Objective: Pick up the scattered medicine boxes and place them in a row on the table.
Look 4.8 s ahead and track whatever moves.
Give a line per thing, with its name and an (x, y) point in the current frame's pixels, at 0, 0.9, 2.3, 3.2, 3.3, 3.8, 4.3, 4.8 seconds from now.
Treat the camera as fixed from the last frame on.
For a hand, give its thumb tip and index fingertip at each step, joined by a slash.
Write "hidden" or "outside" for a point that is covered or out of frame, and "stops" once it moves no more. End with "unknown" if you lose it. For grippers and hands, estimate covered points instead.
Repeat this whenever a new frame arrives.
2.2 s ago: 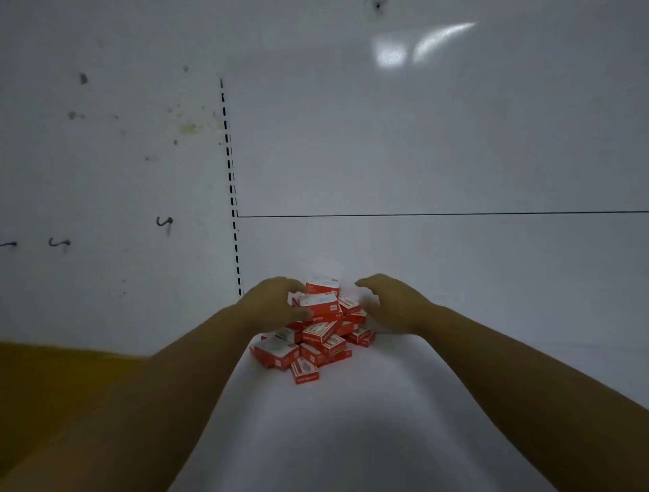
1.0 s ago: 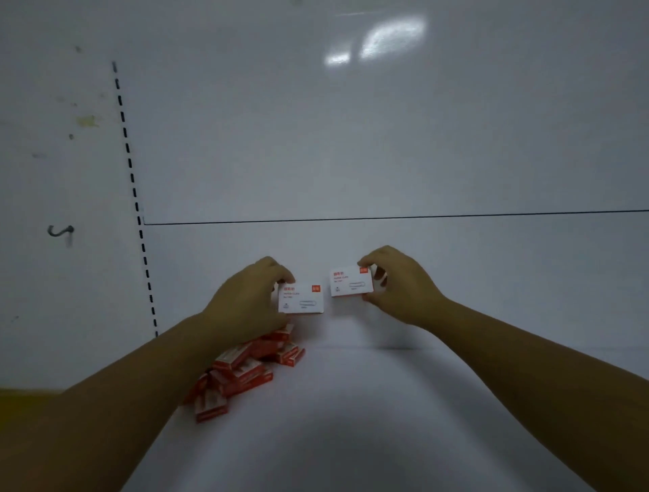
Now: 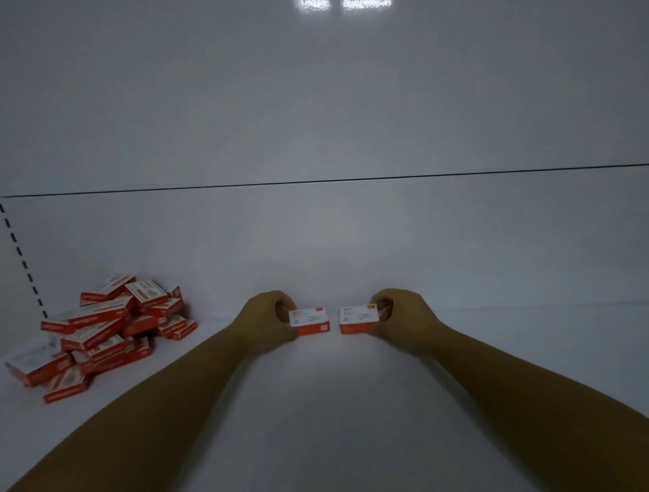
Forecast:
red-bordered medicine box: hidden hidden (279, 298) (437, 315) stops
red-bordered medicine box: hidden hidden (359, 280) (500, 311) (497, 312) stops
left hand: (300, 333)/(294, 312) (90, 329)/(90, 313) (267, 319)/(265, 280) (438, 323)/(426, 304) (435, 321)/(423, 304) (434, 312)/(423, 302) (355, 352)/(326, 315) (39, 483)/(41, 408)
right hand: (361, 326)/(370, 307) (173, 320)/(179, 315) (372, 303)/(377, 263) (512, 321)/(511, 303) (512, 323)/(510, 303) (503, 315)/(516, 308) (412, 366)/(393, 309) (162, 469)/(155, 386)

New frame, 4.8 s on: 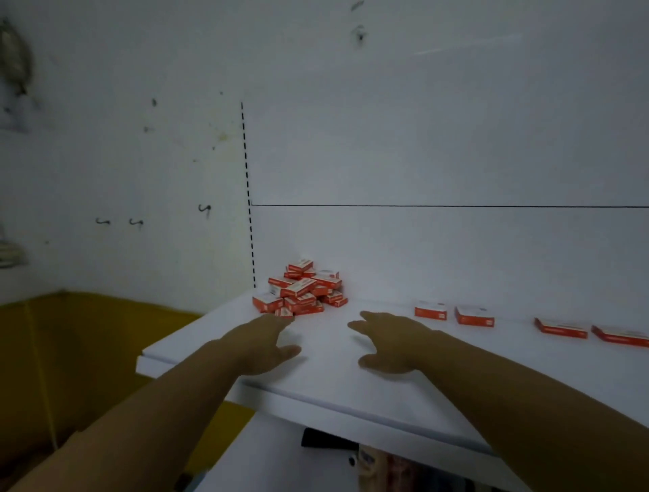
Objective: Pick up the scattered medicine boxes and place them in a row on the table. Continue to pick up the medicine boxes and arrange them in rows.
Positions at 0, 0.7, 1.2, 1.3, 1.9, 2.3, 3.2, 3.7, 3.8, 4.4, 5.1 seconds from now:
red-bordered medicine box: (298, 288) (300, 286) (299, 284) (299, 285) (355, 306) (483, 313) (572, 345) (578, 346) stops
red-bordered medicine box: (326, 280) (325, 280) (339, 276) (344, 276) (409, 311) (568, 321) (640, 352) hidden hidden hidden hidden
red-bordered medicine box: hidden hidden hidden hidden hidden hidden hidden hidden hidden (298, 293) (324, 285)
left hand: (302, 344)/(292, 314) (306, 290)/(291, 287) (294, 291)/(290, 273) (292, 293)/(291, 270) (347, 316)/(348, 296) (474, 326)/(471, 304) (567, 348)/(554, 332) (468, 315)/(454, 290) (415, 318)/(404, 294) (265, 279)/(268, 269) (276, 283)/(278, 267)
right hand: (356, 358)/(347, 317) (324, 285)/(330, 283) (337, 282)/(347, 270) (344, 284)/(351, 265) (414, 325)/(421, 295) (579, 338)/(583, 306) (644, 360)/(637, 345) (528, 310)/(520, 277) (474, 316)/(467, 286) (286, 300)/(298, 294) (322, 293)/(331, 277)

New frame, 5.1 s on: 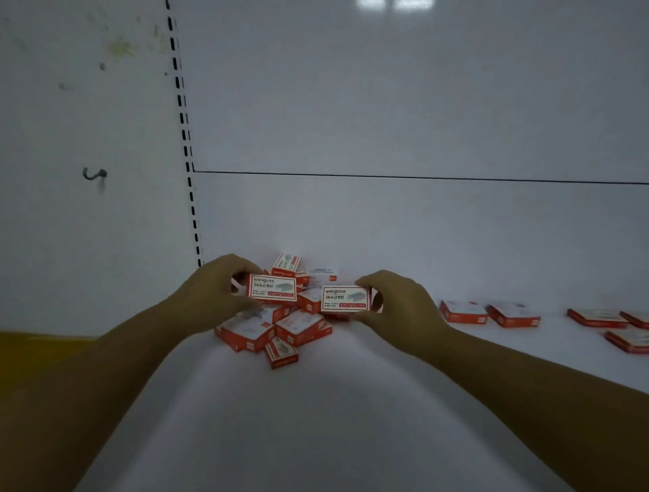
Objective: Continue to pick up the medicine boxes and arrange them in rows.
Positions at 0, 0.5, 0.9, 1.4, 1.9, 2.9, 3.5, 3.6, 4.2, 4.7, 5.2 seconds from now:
red-bordered medicine box: (272, 288) (466, 290) outside outside outside stops
red-bordered medicine box: (346, 298) (572, 290) outside outside hidden hidden hidden hidden hidden outside outside
white and red medicine box: hidden hidden hidden hidden hidden (268, 306) (257, 300) (255, 300) (276, 317) (400, 321) (486, 331)
white and red medicine box: hidden hidden hidden hidden hidden (321, 298) (320, 299) (320, 300) (350, 302) (480, 320) (560, 334)
left hand: (265, 300)/(265, 274) (449, 305)/(446, 269) outside/(645, 310) outside outside/(615, 322) (281, 313)/(246, 284) (286, 304)/(259, 292) (282, 306)/(255, 290) (276, 343)/(264, 303) (392, 345)/(387, 322) (507, 343)/(480, 315)
right hand: (347, 313)/(353, 283) (559, 306)/(553, 267) outside outside outside (341, 320)/(336, 283) (324, 308)/(314, 287) (325, 310)/(315, 287) (353, 324)/(356, 281) (480, 342)/(482, 298) (562, 351)/(555, 328)

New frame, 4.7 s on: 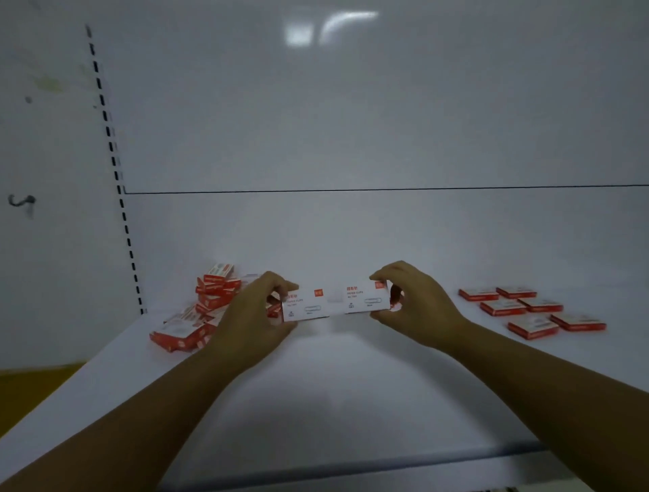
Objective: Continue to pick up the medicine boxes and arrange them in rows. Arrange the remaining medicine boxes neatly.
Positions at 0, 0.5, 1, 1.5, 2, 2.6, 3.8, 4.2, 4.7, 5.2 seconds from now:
white and red medicine box: (305, 303) (389, 310) (389, 315) stops
white and red medicine box: (366, 296) (443, 306) (436, 313) stops
white and red medicine box: (177, 334) (177, 334) (177, 334) (181, 331) (181, 333) (313, 319) (411, 339) stops
white and red medicine box: (236, 321) (236, 321) (236, 321) (234, 321) (233, 326) (373, 307) (461, 340) stops
red-bordered medicine box: (217, 344) (217, 344) (217, 344) (217, 344) (217, 344) (217, 344) (217, 344) (214, 345) (211, 347) (244, 321)
red-bordered medicine box: hidden hidden hidden hidden hidden hidden (247, 324) (247, 324) (250, 330) (311, 311)
left hand: (299, 322)/(288, 301) (399, 316)/(380, 297) (354, 311)/(342, 293) (176, 347)/(184, 310) (184, 342)/(191, 308) (312, 336)/(305, 297) (405, 350)/(386, 310) (240, 336)/(233, 320) (210, 354)/(215, 337) (245, 338)/(248, 308)
right hand: (367, 313)/(368, 280) (443, 318)/(440, 302) (406, 275)/(411, 270) (245, 322)/(235, 303) (234, 336)/(227, 317) (375, 325)/(378, 287) (468, 335)/(468, 304) (277, 341)/(276, 321) (256, 338)/(259, 326) (321, 320)/(318, 292)

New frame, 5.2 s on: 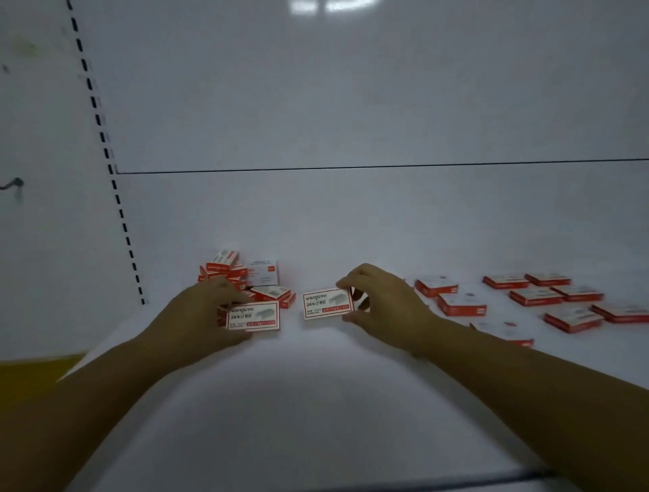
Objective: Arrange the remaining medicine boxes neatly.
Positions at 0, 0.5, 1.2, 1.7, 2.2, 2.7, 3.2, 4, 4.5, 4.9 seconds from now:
red-bordered medicine box: (253, 317) (515, 321) (632, 354) hidden hidden hidden hidden (639, 355) stops
red-bordered medicine box: (328, 303) (578, 301) outside hidden hidden hidden hidden outside stops
red-bordered medicine box: (180, 330) (180, 330) (180, 330) (180, 330) (180, 330) (173, 332) (176, 340) (346, 362) (491, 406) outside
red-bordered medicine box: hidden hidden hidden (240, 302) (240, 302) (237, 306) (244, 318) (428, 328) (567, 374) outside
left hand: (254, 335)/(257, 301) (526, 344)/(503, 306) outside/(597, 327) (451, 318)/(428, 295) (166, 350)/(169, 328) (174, 344)/(170, 330) (172, 352)/(172, 333) (344, 387)/(326, 335) (482, 432)/(459, 372) outside/(579, 458)
right hand: (339, 314)/(335, 282) (603, 320)/(590, 283) outside (537, 338)/(516, 311) (259, 341)/(253, 320) (246, 313)/(240, 291) (246, 334)/(253, 313) (453, 347)/(445, 308) (616, 404)/(597, 355) outside

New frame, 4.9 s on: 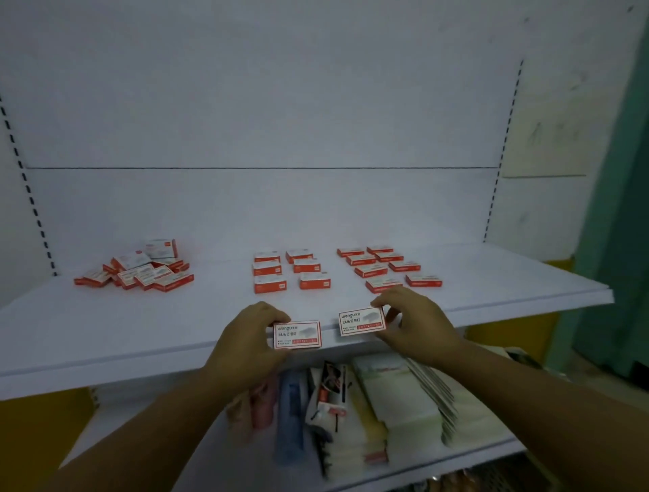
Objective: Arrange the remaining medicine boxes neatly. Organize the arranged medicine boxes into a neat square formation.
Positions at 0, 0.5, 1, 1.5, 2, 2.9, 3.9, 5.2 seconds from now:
red-bordered medicine box: (297, 335) (408, 298) (411, 299) (415, 301) hidden hidden hidden hidden
red-bordered medicine box: (361, 322) (453, 296) (433, 299) hidden hidden hidden hidden hidden
red-bordered medicine box: (153, 276) (153, 276) (153, 276) (153, 276) (153, 276) (155, 273) (280, 250) (413, 241)
red-bordered medicine box: (173, 281) (173, 281) (173, 281) (173, 281) (173, 281) (175, 278) (335, 242) (442, 241)
left hand: (298, 346)/(292, 317) (408, 310)/(395, 285) (407, 306)/(391, 288) (330, 283)/(310, 263) (130, 301)/(120, 273) (160, 281)/(152, 270) (279, 259)/(280, 241) (412, 243)/(406, 238)
right hand: (368, 330)/(369, 305) (464, 307)/(462, 286) (449, 303)/(438, 287) (394, 272)/(393, 253) (216, 297)/(217, 263) (177, 279)/(173, 272) (339, 252)/(346, 231) (445, 245)/(446, 233)

